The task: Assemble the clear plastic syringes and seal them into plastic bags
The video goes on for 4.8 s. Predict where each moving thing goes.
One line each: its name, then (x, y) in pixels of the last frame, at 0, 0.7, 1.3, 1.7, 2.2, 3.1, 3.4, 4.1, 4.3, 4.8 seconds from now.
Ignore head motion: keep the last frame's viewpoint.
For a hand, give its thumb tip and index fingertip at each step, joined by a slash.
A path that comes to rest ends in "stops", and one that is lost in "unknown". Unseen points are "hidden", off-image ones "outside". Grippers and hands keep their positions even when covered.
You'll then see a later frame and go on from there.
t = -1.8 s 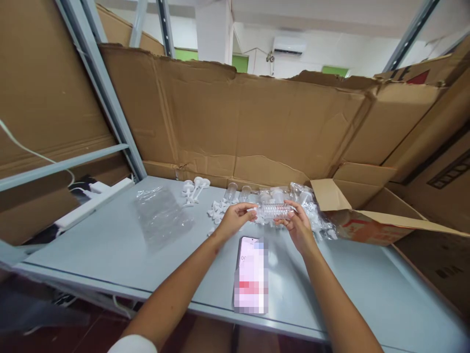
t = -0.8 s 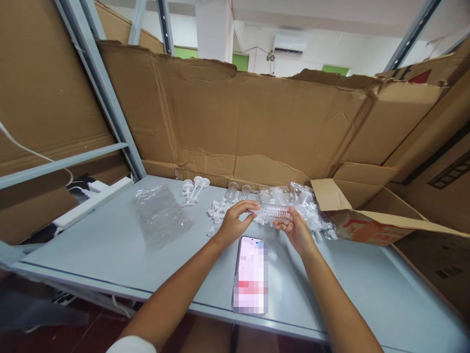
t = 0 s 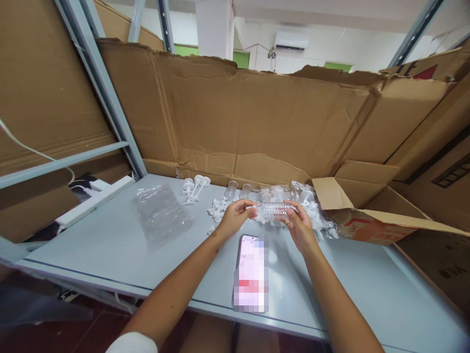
clear syringe barrel: (272, 209) (272, 207) (272, 210) (273, 210) (275, 213) (277, 217) (276, 216) (278, 218) (278, 218) (282, 224)
small white nozzle: (253, 208) (252, 206) (251, 206) (252, 207) (256, 213) (259, 220) (257, 218) (258, 218) (260, 218) (263, 225)
left hand: (256, 209)/(255, 206) (256, 210)/(256, 205) (254, 207)/(254, 204) (255, 211)/(256, 206) (258, 218)/(261, 211) (261, 225)/(260, 222) (261, 214)/(257, 218) (264, 221)/(260, 218) (262, 213)/(259, 220) (269, 230)/(262, 229)
right hand: (289, 210)/(288, 204) (287, 211)/(286, 202) (286, 209)/(284, 207) (286, 210)/(285, 205) (288, 207)/(284, 212) (291, 207)/(290, 217) (290, 210)/(290, 208) (294, 209)/(292, 215) (296, 212)/(294, 213) (296, 213)/(288, 218)

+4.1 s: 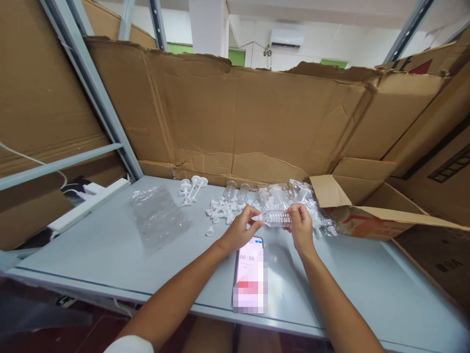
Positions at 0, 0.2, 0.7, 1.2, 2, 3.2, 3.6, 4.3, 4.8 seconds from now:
clear syringe barrel: (276, 218) (277, 217) (280, 224) (274, 219) (275, 219) (277, 223) (273, 209) (280, 212) (279, 211)
small white nozzle: (256, 218) (258, 218) (261, 226) (257, 219) (255, 219) (258, 225) (248, 211) hidden hidden
left hand: (262, 221)/(258, 218) (260, 213)/(257, 220) (267, 230)/(261, 229) (261, 214)/(259, 219) (263, 217)/(256, 219) (266, 229)/(260, 232) (255, 212)/(251, 212) (196, 196)/(193, 191) (193, 200)/(197, 199)
right hand: (292, 208)/(291, 214) (294, 211)/(293, 212) (295, 212)/(286, 217) (291, 218)/(285, 216) (294, 214)/(286, 214) (289, 210)/(282, 217) (289, 207)/(280, 206) (282, 208)/(279, 206) (278, 211)/(277, 207)

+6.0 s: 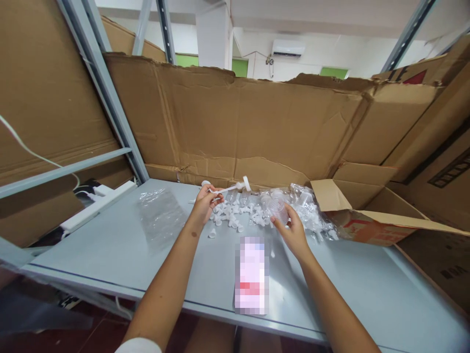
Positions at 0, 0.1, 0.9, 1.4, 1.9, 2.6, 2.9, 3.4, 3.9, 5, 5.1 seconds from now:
clear syringe barrel: (278, 208) (277, 211) (266, 217) (265, 219) (263, 224) (267, 221) (267, 220) (269, 220) (267, 226) (263, 232) (264, 234)
white plunger with cap: (231, 187) (237, 197) (245, 204) (245, 204) (250, 202) (249, 206) (250, 206) (249, 206) (253, 208) stops
left hand: (218, 193)/(214, 191) (223, 197)/(220, 192) (250, 210)/(247, 201) (250, 207)/(247, 200) (253, 211)/(249, 194) (255, 210)/(252, 203) (256, 211)/(253, 206) (256, 213)/(248, 202) (256, 216)/(250, 204) (243, 201)/(242, 199) (244, 203)/(244, 200)
right hand: (274, 217)/(279, 203) (274, 218)/(278, 202) (266, 225)/(270, 211) (264, 226)/(269, 213) (269, 222)/(266, 226) (265, 227)/(271, 213) (267, 228)/(271, 214) (264, 227)/(270, 215) (260, 231)/(264, 220) (262, 228)/(257, 228) (261, 230)/(257, 228)

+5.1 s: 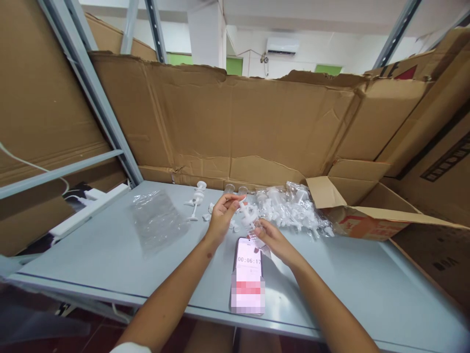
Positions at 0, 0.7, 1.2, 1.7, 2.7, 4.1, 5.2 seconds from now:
clear syringe barrel: (259, 233) (255, 256) (250, 261) (253, 233) (247, 232) stops
white plunger with cap: (247, 210) (260, 227) (257, 237) (269, 219) (262, 222) stops
clear plastic bag: (159, 221) (159, 221) (159, 221) (159, 221) (171, 213) (178, 217) (181, 214)
left hand: (239, 203)/(238, 200) (262, 229)/(263, 219) (259, 227)/(268, 222) (192, 220)/(192, 209) (172, 229)/(177, 223) (182, 232)/(188, 209) (198, 219)/(198, 219)
right hand: (256, 229)/(252, 228) (262, 229)/(260, 211) (260, 232)/(256, 223) (271, 219)/(276, 214) (264, 221)/(266, 216) (265, 218)/(265, 217) (265, 219)/(263, 219)

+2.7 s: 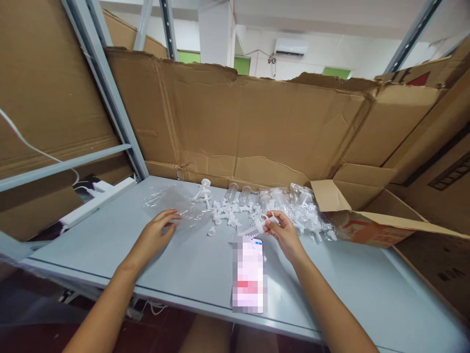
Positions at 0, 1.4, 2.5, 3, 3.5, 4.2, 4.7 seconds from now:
clear syringe barrel: (251, 231) (251, 232) (251, 233) (255, 223) (271, 207) (263, 202) (270, 195)
white plunger with cap: (266, 222) (265, 222) (264, 224) (275, 219) (292, 212) (275, 215) (275, 214)
clear plastic bag: (178, 208) (185, 213) (190, 210) (190, 205) (211, 172) (248, 191) (266, 186)
stack of clear plastic bags: (169, 209) (164, 217) (182, 214) stops
left hand: (177, 224)/(182, 219) (186, 228)/(193, 206) (203, 216)/(203, 215) (207, 211)/(205, 214) (239, 206)/(235, 210) (255, 212)/(239, 188) (263, 233)/(261, 204)
right hand: (268, 221)/(271, 216) (270, 219)/(269, 217) (269, 219)/(267, 219) (283, 214)/(281, 214) (300, 210)/(300, 211) (278, 226)/(276, 216) (279, 226)/(272, 216)

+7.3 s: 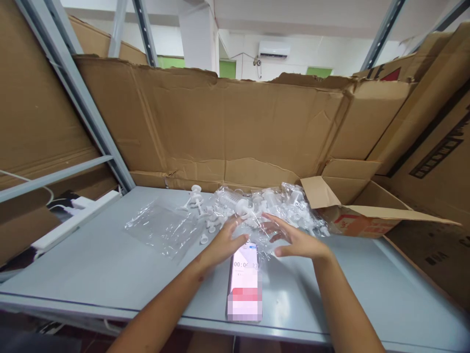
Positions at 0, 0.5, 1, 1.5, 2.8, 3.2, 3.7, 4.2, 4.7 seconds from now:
clear syringe barrel: (239, 207) (248, 211) (261, 211) (261, 210) (289, 201) (298, 201) (298, 202) (300, 206) (290, 209)
white plunger with cap: (252, 222) (262, 225) (269, 229) (260, 239) (283, 237) (281, 225) (276, 224) (274, 222) (266, 225)
clear plastic bag: (242, 218) (250, 223) (255, 217) (251, 218) (279, 219) (283, 215) (280, 214) (282, 214) (275, 217)
small white nozzle: hidden hidden hidden hidden hidden (227, 223) (232, 225) (243, 225) (243, 224)
left hand: (248, 235)/(250, 217) (254, 251)/(259, 231) (255, 250)/(262, 227) (251, 229)/(250, 213) (240, 224)/(242, 213) (226, 230)/(231, 226) (229, 229)/(237, 224) (241, 229)/(252, 225) (239, 226)/(249, 219)
right hand: (273, 252)/(263, 215) (272, 226)/(263, 217) (268, 228)/(269, 230) (256, 232)/(253, 218) (286, 208)/(286, 213) (294, 202)/(288, 210) (292, 202)/(287, 210) (290, 203)/(286, 209) (280, 207)/(277, 212)

